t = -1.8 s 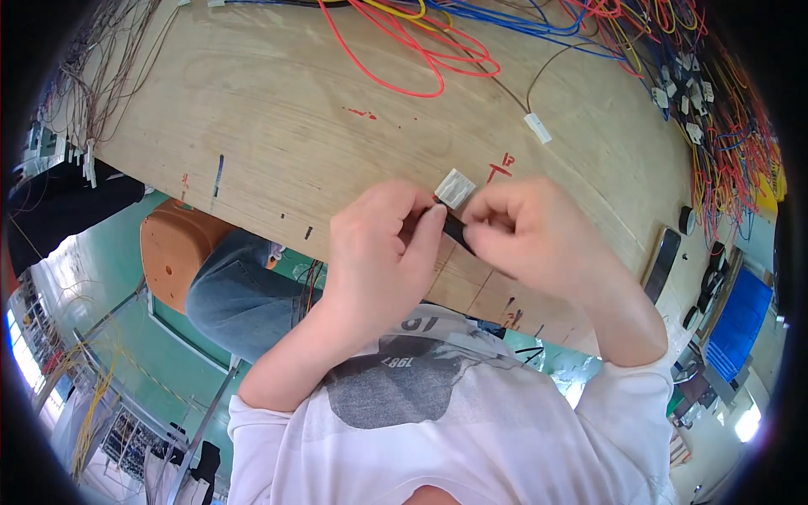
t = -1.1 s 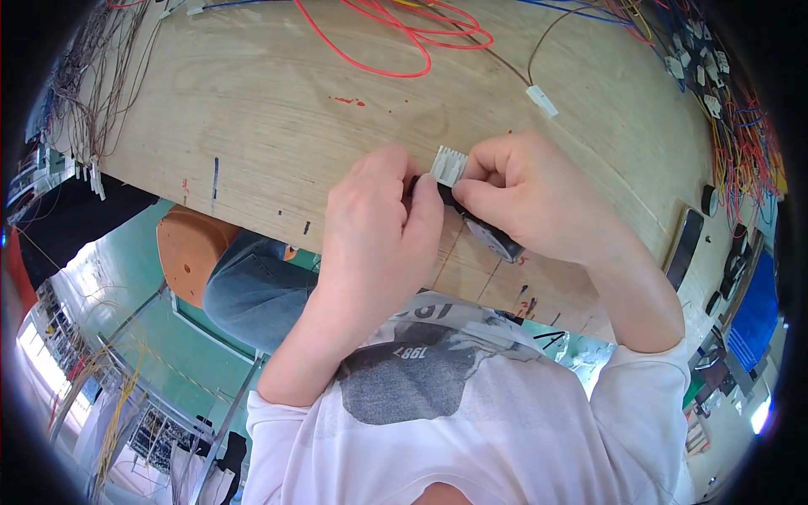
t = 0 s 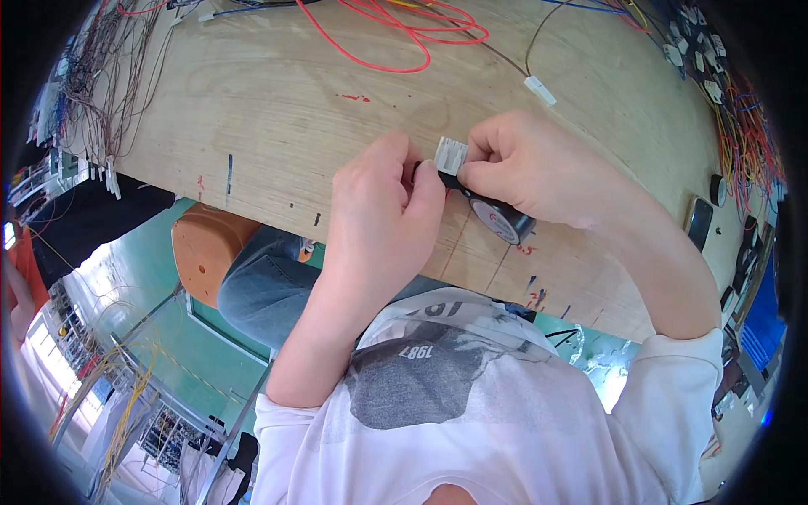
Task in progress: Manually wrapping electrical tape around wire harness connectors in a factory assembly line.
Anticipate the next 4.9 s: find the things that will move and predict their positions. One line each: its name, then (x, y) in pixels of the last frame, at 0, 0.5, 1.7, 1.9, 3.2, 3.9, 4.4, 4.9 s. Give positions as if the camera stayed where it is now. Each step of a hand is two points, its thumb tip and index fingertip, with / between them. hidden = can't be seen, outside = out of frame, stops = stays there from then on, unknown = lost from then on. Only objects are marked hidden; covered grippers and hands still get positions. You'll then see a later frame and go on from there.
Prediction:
wire harness with white connector: (449, 158) (452, 156) (411, 233) (390, 273) (360, 381) (329, 362) (311, 350) (294, 314)
black electrical tape roll: (501, 218) (502, 215) (443, 241) (422, 295) (300, 284) (280, 338) (324, 414) (341, 361)
left hand: (427, 175)/(416, 184) (430, 174)/(420, 183) (379, 236)/(382, 243) (356, 269)/(373, 269) (294, 326)/(327, 251) (320, 402)/(284, 324) (328, 401)/(305, 400) (358, 344)/(300, 357)
right hand: (473, 178)/(483, 191) (474, 173)/(483, 184) (447, 222)/(427, 191) (398, 275)/(381, 250) (374, 397)/(350, 372) (364, 346)/(359, 313) (310, 334)/(318, 319) (283, 302)/(294, 292)

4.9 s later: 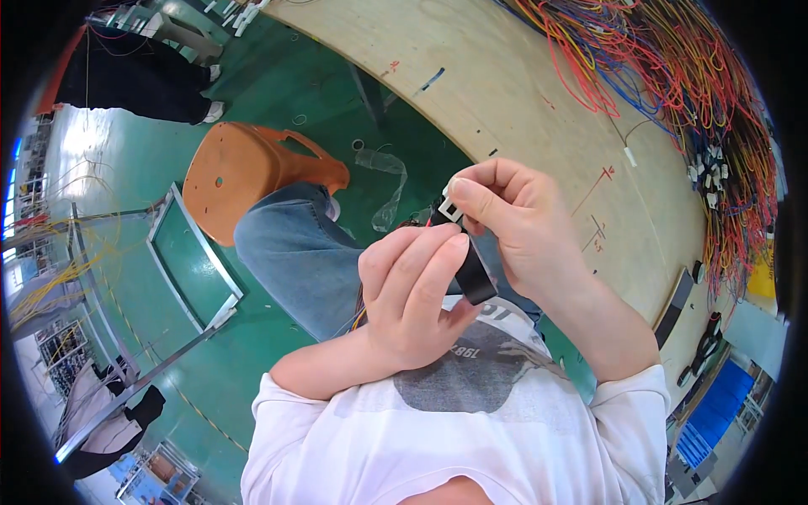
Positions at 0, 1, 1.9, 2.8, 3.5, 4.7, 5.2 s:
wire harness with white connector: (451, 208) (470, 206) (509, 228) (510, 247) (503, 248) (460, 205) (487, 228)
black electrical tape roll: (472, 274) (492, 241) (496, 196) (459, 217) (449, 265) (452, 234) (436, 193)
left hand: (472, 274)/(460, 242) (488, 274)/(483, 245) (504, 247)/(485, 182) (472, 271)/(483, 189) (431, 204)/(483, 247) (461, 257)/(432, 223) (438, 215)/(466, 194)
right hand: (459, 187)/(456, 191) (489, 182)/(481, 184) (503, 244)/(511, 218) (513, 260)/(514, 236) (496, 276)/(494, 231) (453, 193)/(459, 183) (491, 227)/(490, 207)

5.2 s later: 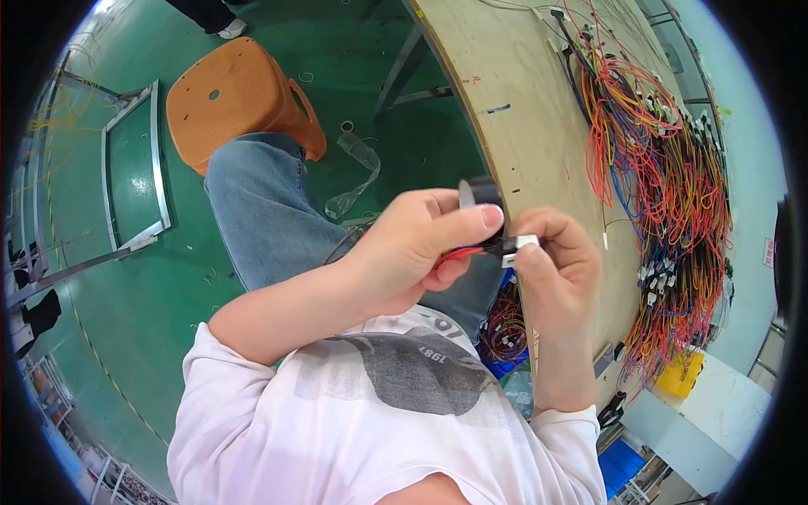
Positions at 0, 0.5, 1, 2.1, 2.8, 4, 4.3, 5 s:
wire harness with white connector: (518, 249) (524, 259) (532, 252) (552, 259) (568, 267) (582, 284) (583, 279) (592, 257)
black electrical tape roll: (481, 202) (492, 243) (500, 280) (500, 246) (500, 246) (492, 291) (502, 282) (480, 283)
left hand: (491, 221)/(496, 214) (494, 284)/(489, 267) (496, 300)/(486, 247) (517, 268)/(512, 223) (506, 275)/(514, 235) (485, 319)/(496, 253) (504, 270)/(517, 267) (485, 273)/(479, 266)
right hand: (527, 249)/(527, 233) (531, 249)/(534, 240) (497, 257)/(509, 240) (520, 248)/(528, 227) (535, 253)/(542, 235) (546, 269)/(550, 241) (547, 264)/(553, 240) (536, 266)/(539, 214)

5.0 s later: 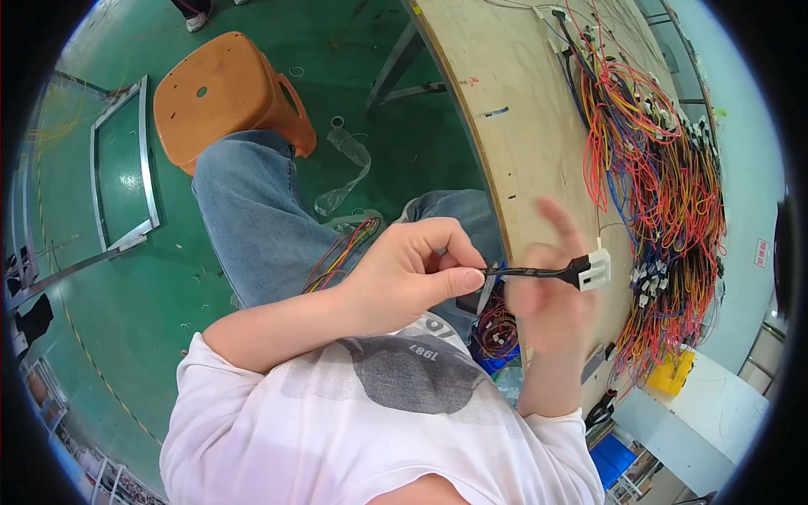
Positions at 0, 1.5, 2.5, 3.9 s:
wire harness with white connector: (590, 270) (620, 286) (652, 305) (654, 378)
black electrical tape roll: (476, 294) (463, 320) (431, 318) (443, 232)
left hand: (481, 284)/(474, 277) (456, 291)/(463, 254) (432, 276)/(466, 250) (450, 247)/(463, 245)
right hand: (533, 281)/(537, 226) (525, 276)/(534, 287) (512, 291)/(519, 300) (487, 273)/(499, 281)

